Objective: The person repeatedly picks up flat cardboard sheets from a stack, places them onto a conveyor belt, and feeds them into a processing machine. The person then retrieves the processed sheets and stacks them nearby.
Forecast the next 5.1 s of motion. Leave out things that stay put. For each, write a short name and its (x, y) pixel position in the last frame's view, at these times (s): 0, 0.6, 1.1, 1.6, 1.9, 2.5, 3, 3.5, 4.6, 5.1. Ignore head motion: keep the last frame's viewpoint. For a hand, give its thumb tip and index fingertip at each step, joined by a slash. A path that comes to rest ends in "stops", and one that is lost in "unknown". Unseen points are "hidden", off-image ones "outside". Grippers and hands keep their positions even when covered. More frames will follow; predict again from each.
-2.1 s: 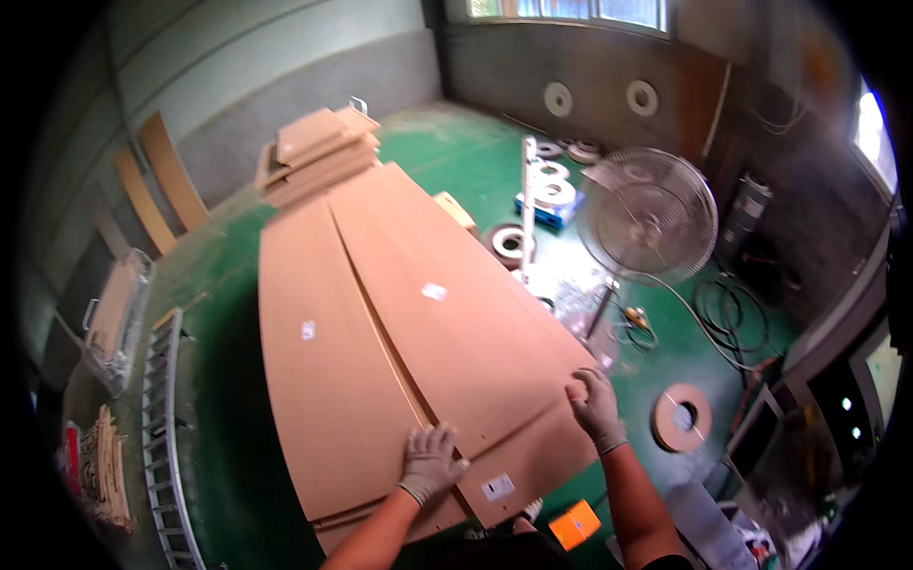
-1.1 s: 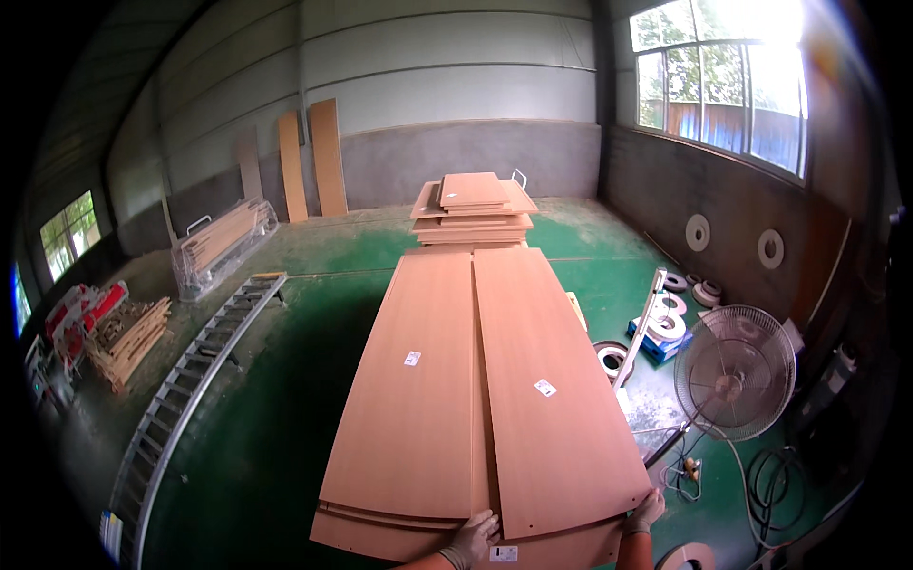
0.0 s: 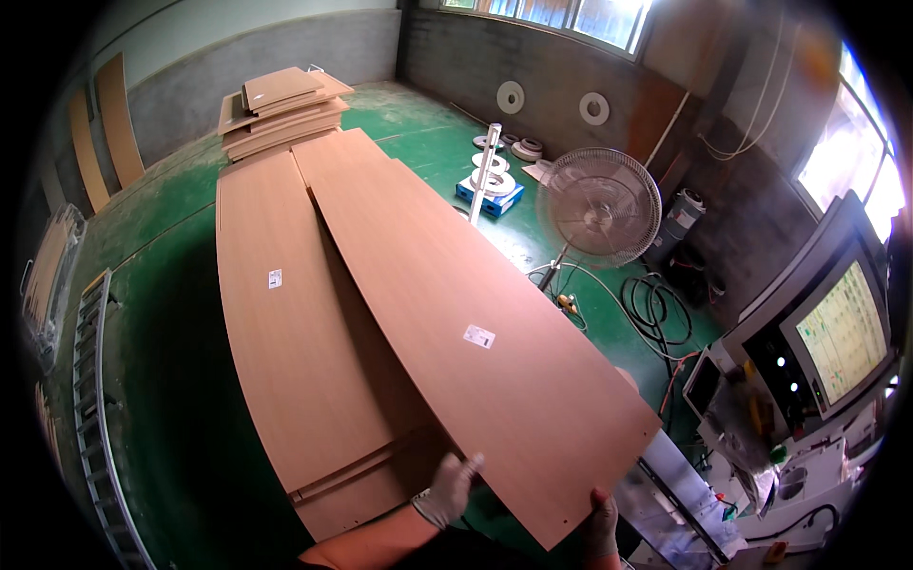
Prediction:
long brown board with white label: (464, 328) (559, 472) (560, 493) (576, 503) (582, 514) (606, 519) (631, 544) (636, 552) outside outside
left hand: (480, 457)/(488, 455) (425, 415)/(442, 413) (440, 425)/(458, 425) (457, 458)/(479, 458) (459, 472)/(479, 472) (484, 487)/(501, 489) (527, 536)/(540, 535) outside outside/(615, 552) (637, 531)/(650, 503)
right hand: (601, 491)/(590, 471) outside outside outside outside outside outside outside outside outside

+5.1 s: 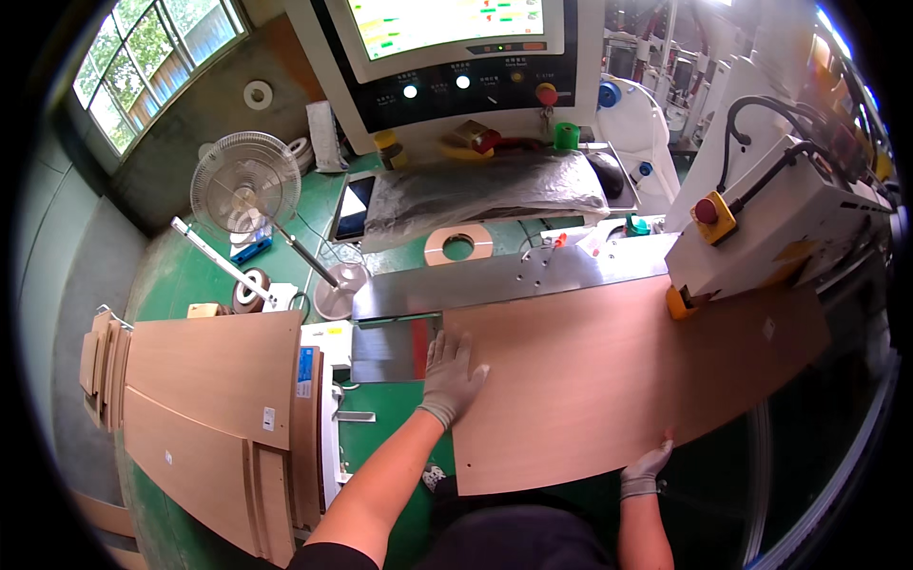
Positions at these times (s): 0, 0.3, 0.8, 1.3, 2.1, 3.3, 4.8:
long brown board with white label: (656, 370) (696, 364) (722, 359) (763, 336) hidden hidden hidden
long brown grooved board with white label: (183, 470) (183, 470) (183, 470) (183, 470) (183, 470) (174, 468) (216, 471)
left hand: (483, 367)/(464, 332) (528, 342)/(513, 307) (532, 351)/(513, 317) (537, 343)/(517, 306) (255, 527)/(248, 530) (266, 548)/(273, 550) (275, 531)/(290, 520)
right hand: (672, 427)/(660, 412) (709, 412)/(696, 395) (692, 423)/(679, 407) (726, 405)/(723, 391) (556, 439)/(556, 442) (488, 495)/(492, 499) (368, 502)/(367, 491)

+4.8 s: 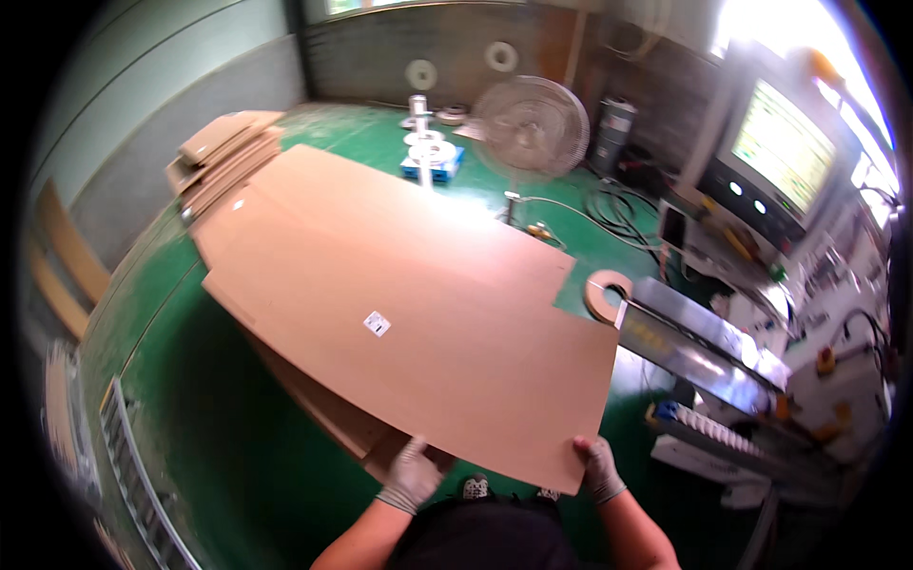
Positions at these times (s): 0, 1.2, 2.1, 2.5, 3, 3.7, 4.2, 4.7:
long brown grooved board with white label: (392, 335) (613, 362) (705, 386) (730, 396) (749, 400) (758, 420) (767, 440) (784, 435)
left hand: (424, 434)/(441, 430) (457, 371)/(465, 365) (547, 386)/(557, 386) (618, 444)/(614, 452) (602, 441)/(607, 396) (699, 391)/(700, 357) (654, 372)/(650, 345) (661, 386)/(662, 353)
right hand: (579, 441)/(567, 433) (719, 474)/(729, 474) (735, 479)/(730, 465) (760, 492)/(754, 480) (731, 477)/(718, 463) (752, 491)/(747, 470) (724, 488)/(716, 477) (743, 484)/(738, 472)

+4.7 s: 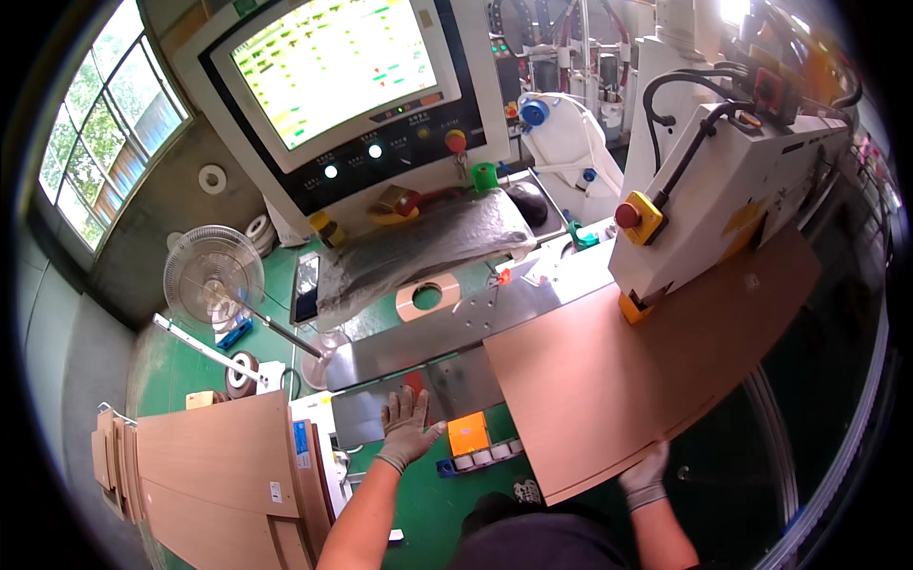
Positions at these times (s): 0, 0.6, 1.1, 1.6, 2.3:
long brown grooved board with white label: (663, 356) (712, 333) (755, 292) (792, 259) (792, 259)
left hand: (446, 428)/(424, 392) (451, 432)/(426, 383) (450, 426)/(422, 378) (418, 429)/(405, 387) (402, 443)/(379, 405)
right hand: (658, 429)/(642, 416) (688, 410)/(669, 397) (719, 379)/(715, 370) (609, 388)/(617, 389) (615, 383)/(623, 386)

